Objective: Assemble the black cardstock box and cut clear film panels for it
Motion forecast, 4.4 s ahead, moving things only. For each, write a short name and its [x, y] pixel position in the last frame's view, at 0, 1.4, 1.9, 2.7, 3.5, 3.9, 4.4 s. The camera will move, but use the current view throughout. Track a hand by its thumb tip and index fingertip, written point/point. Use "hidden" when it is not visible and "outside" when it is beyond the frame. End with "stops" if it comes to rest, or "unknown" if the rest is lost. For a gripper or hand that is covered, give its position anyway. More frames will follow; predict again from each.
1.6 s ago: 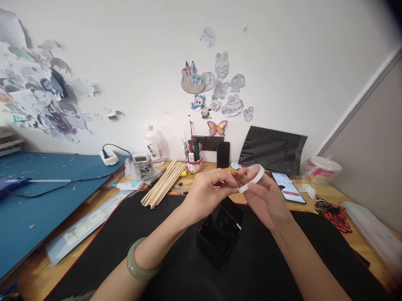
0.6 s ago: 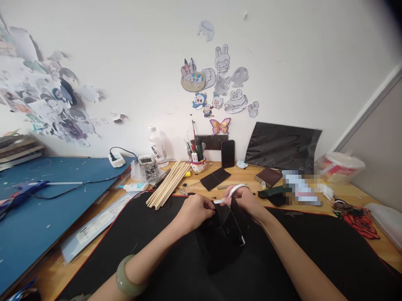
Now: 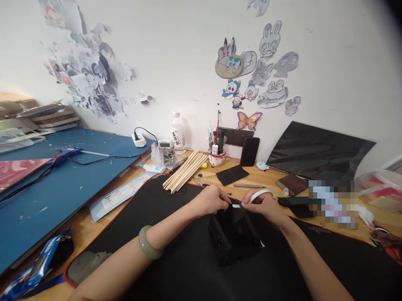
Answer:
black cardstock box: [234, 236] [239, 235] [235, 236] [237, 235] [236, 231] [236, 230] [238, 226]
thin white tape roll: [261, 197] [256, 198] [258, 199] [260, 203] [256, 204] [272, 204] [271, 206]
left hand: [226, 207]/[233, 206] [235, 207]/[234, 210] [232, 208]/[235, 210] [229, 205]/[231, 208] [228, 200]/[228, 204] stops
right hand: [242, 206]/[247, 205] [238, 207]/[242, 205] [238, 208]/[240, 205] [234, 204]/[231, 205] [233, 195]/[230, 200] [250, 185]/[245, 192] [260, 194]/[272, 210]

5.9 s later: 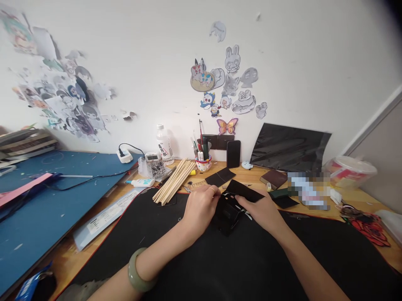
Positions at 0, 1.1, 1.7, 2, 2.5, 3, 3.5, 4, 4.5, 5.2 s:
black cardstock box: [231, 209] [231, 209] [231, 214] [230, 214] [229, 215] [229, 215] [229, 216] [227, 221] [232, 216] [226, 225]
left hand: [216, 195]/[219, 197] [218, 199]/[223, 200] [219, 199]/[220, 200] [218, 197]/[218, 198] [219, 197]/[219, 197] [218, 196]/[221, 192] [218, 195]/[221, 192] [218, 200]/[219, 202] [218, 201]/[215, 204] [205, 249]/[206, 197]
right hand: [238, 194]/[233, 197] [239, 192]/[236, 190] [236, 197]/[232, 196] [237, 197]/[237, 202] [237, 197]/[233, 200] [237, 198]/[233, 201] [236, 200]/[233, 203] [232, 203]/[232, 205] [240, 193]/[233, 185] [252, 239]/[246, 193]

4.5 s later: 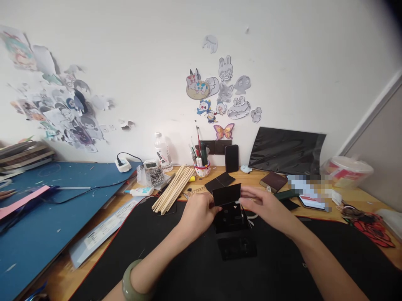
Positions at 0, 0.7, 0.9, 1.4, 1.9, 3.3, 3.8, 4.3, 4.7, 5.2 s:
black cardstock box: [232, 222] [228, 233] [228, 235] [235, 227] [235, 228] [237, 230] [236, 228] [232, 230] [228, 231] [232, 231]
left hand: [218, 207]/[215, 211] [207, 260]/[206, 203] [230, 280]/[206, 209] [248, 263]/[217, 203] [222, 245]/[215, 188] [229, 246]/[238, 223] [233, 249]/[237, 222] [233, 256]/[232, 217] [232, 257]/[230, 216] [232, 257]/[230, 221]
right hand: [240, 198]/[232, 190] [255, 247]/[246, 198] [252, 255]/[245, 207] [249, 243]/[245, 206] [264, 235]/[266, 190] [247, 243]/[245, 219] [246, 244]/[247, 240] [240, 243]/[243, 244] [234, 243]/[236, 247] [246, 245]/[247, 225]

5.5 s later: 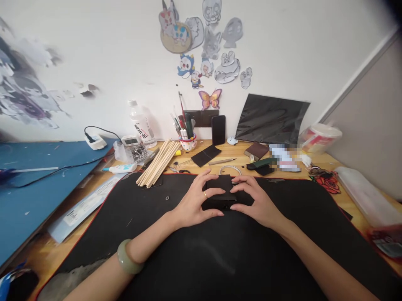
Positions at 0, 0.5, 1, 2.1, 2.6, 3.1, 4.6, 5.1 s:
black cardstock box: [220, 192] [218, 192] [219, 191] [219, 195] [219, 193] [220, 193] [239, 195] [228, 194]
left hand: [222, 215]/[224, 192] [223, 212]/[224, 190] [221, 210]/[221, 179] [222, 216]/[208, 172] [222, 214]/[211, 173] [223, 216]/[208, 171] [249, 221]/[217, 173] [226, 194]/[213, 172]
right hand: [232, 205]/[232, 194] [231, 204]/[232, 196] [230, 202]/[230, 178] [224, 218]/[228, 179] [224, 207]/[225, 183] [225, 202]/[225, 186] [268, 185]/[248, 169] [235, 190]/[234, 173]

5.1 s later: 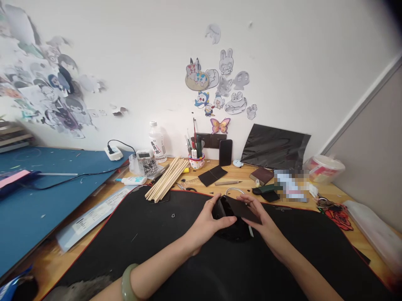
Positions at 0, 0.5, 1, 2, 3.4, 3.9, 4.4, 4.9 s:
black cardstock box: [235, 217] [229, 222] [227, 218] [245, 211] [258, 232] [262, 233] [268, 210] [253, 220]
left hand: [234, 217]/[220, 194] [215, 210]/[222, 209] [214, 206]/[217, 206] [238, 196]/[237, 185] [250, 203]/[254, 196] [246, 201]/[254, 204] [230, 176]/[239, 181] [238, 200]/[243, 191]
right hand: [242, 213]/[241, 197] [230, 204]/[228, 200] [231, 204]/[232, 206] [240, 187]/[240, 185] [251, 193]/[249, 193] [248, 200]/[246, 197] [254, 184]/[251, 175] [249, 194]/[243, 191]

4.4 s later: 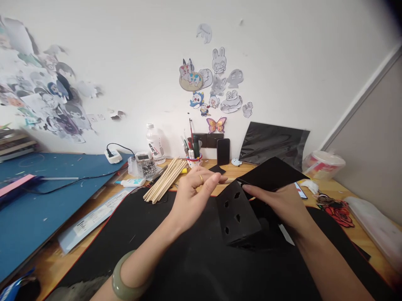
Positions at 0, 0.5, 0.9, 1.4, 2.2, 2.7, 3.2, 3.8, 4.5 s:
black cardstock box: [258, 209] [245, 219] [241, 219] [239, 220] [227, 222] [222, 224] [227, 211] [227, 209] [225, 213]
left hand: [219, 176]/[229, 180] [231, 199]/[236, 191] [221, 200]/[233, 195] [222, 196]/[225, 205] [223, 205]/[221, 204] [195, 208]/[195, 206] [215, 225]/[216, 222] [209, 200]/[213, 191] [209, 208]/[222, 207]
right hand: [244, 184]/[243, 174] [241, 193]/[236, 191] [241, 194]/[236, 193] [241, 194]/[235, 190] [246, 204]/[239, 195] [249, 226]/[251, 224] [236, 231]/[237, 229] [251, 201]/[249, 196] [242, 218]/[236, 212]

